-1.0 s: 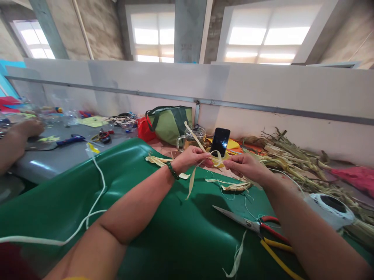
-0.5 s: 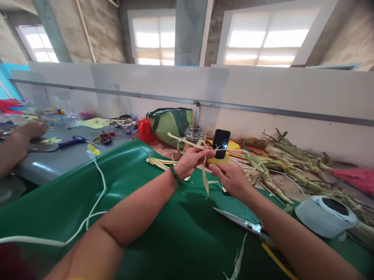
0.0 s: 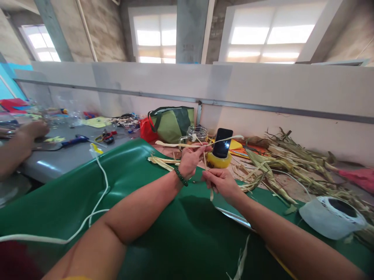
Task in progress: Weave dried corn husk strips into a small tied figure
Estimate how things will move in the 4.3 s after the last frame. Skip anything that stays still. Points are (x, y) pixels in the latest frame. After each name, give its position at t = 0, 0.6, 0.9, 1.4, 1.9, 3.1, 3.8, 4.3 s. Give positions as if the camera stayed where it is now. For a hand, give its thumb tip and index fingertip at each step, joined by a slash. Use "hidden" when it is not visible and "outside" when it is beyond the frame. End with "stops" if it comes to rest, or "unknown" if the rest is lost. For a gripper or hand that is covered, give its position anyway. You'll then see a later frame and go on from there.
knotted bunch of pale corn husk strips: (203, 147) (196, 139) (197, 141) (216, 171) (213, 170) (214, 158) (213, 159) (218, 159)
left hand: (210, 144)/(208, 144) (200, 138)/(199, 138) (202, 140)/(201, 141) (223, 174)/(219, 179) (220, 173)/(215, 176) (224, 165)/(224, 156) (223, 164)/(220, 164) (223, 164)/(222, 165)
right hand: (202, 171)/(204, 183) (202, 173)/(206, 184) (202, 184)/(206, 192) (222, 169)/(216, 168) (244, 144)/(246, 148) (220, 161)/(217, 165) (208, 174)/(207, 176) (221, 154)/(224, 162)

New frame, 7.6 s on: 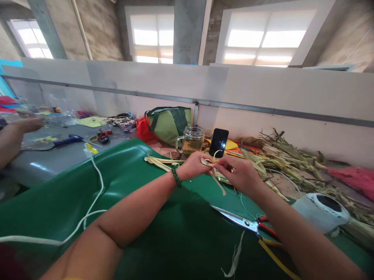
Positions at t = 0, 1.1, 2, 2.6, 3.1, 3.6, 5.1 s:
knotted bunch of pale corn husk strips: (213, 164) (214, 163) (213, 161) (216, 164) (216, 168) hidden (220, 171)
left hand: (216, 168)/(212, 170) (210, 167)/(217, 160) (216, 169)/(215, 171) (215, 172)/(208, 176) (215, 173)/(211, 180) unknown
right hand: (215, 165)/(217, 170) (219, 166)/(222, 174) (215, 162)/(215, 165) (220, 166)/(217, 166) (216, 166)/(218, 172) (229, 162)/(227, 163) (221, 158)/(224, 164)

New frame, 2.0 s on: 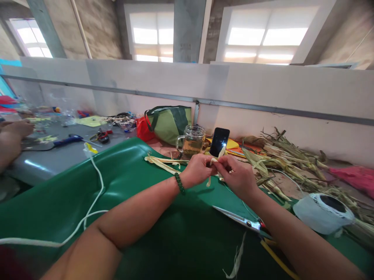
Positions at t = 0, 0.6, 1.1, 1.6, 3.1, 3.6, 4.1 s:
knotted bunch of pale corn husk strips: (214, 160) (217, 163) (217, 168) hidden (221, 170) (218, 158) (214, 155)
left hand: (217, 169)/(216, 171) (216, 172)/(209, 176) (216, 172)/(212, 180) unknown
right hand: (216, 162)/(216, 165) (221, 166)/(219, 166) (218, 166)/(219, 172) (231, 161)/(229, 163) (222, 158)/(225, 164) (240, 140)/(230, 148) (227, 147)/(230, 163)

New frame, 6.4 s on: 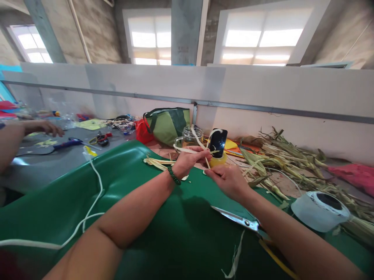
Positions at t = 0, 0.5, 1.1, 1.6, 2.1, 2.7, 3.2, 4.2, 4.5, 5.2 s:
knotted bunch of pale corn husk strips: (206, 153) (213, 161) (212, 158) (213, 163) (214, 166) (216, 166) (216, 166) (213, 156) stops
left hand: (215, 152)/(210, 155) (221, 167)/(213, 162) (218, 156)/(215, 159) (224, 168)/(217, 170) (222, 168)/(217, 173) (223, 180)/(218, 183) (223, 166)/(215, 179) (215, 157)/(214, 153) (217, 159)/(218, 155) (218, 158)/(215, 165)
right hand: (206, 170)/(214, 182) (217, 156)/(217, 158) (215, 159)/(214, 160) (215, 158)/(219, 166) (217, 169)/(211, 164) (215, 162)/(219, 171) (222, 150)/(221, 160) (212, 159)/(216, 157) (213, 160)/(215, 162) (213, 161)/(222, 159)

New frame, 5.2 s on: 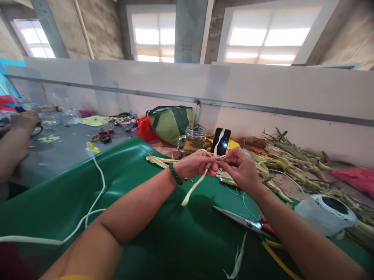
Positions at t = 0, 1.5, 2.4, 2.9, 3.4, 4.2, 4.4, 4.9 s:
left hand: (223, 158)/(218, 164) (222, 155)/(221, 160) (218, 152)/(218, 155) (227, 162)/(225, 170) (226, 162)/(225, 176) (222, 157)/(217, 164) (215, 150)/(216, 153) (221, 154)/(222, 155)
right hand: (217, 160)/(226, 159) (227, 150)/(228, 164) (208, 168)/(214, 182) (222, 153)/(226, 165) (224, 151)/(223, 165) (217, 164)/(215, 165) (221, 159)/(222, 161) (217, 161)/(216, 159)

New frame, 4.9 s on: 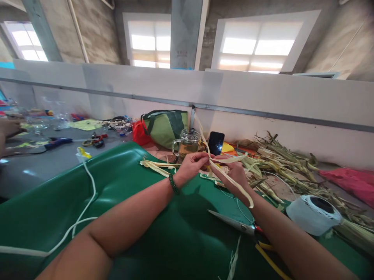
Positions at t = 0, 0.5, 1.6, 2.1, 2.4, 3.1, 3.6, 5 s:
knotted bunch of pale corn husk strips: (210, 159) (209, 160) (209, 159) (208, 160) (209, 166) (207, 161) (208, 165) (217, 164)
left hand: (215, 158)/(216, 159) (217, 161)/(212, 164) (215, 158)/(211, 162) (214, 157)/(211, 164) (219, 169)/(213, 172) (213, 155)/(210, 166) (217, 164)/(209, 170) (216, 162)/(213, 163)
right hand: (211, 164)/(210, 163) (214, 159)/(214, 167) (213, 159)/(217, 172) (238, 146)/(239, 145) (215, 168)/(218, 176) (224, 156)/(225, 164) (210, 169)/(217, 181) (216, 167)/(220, 175)

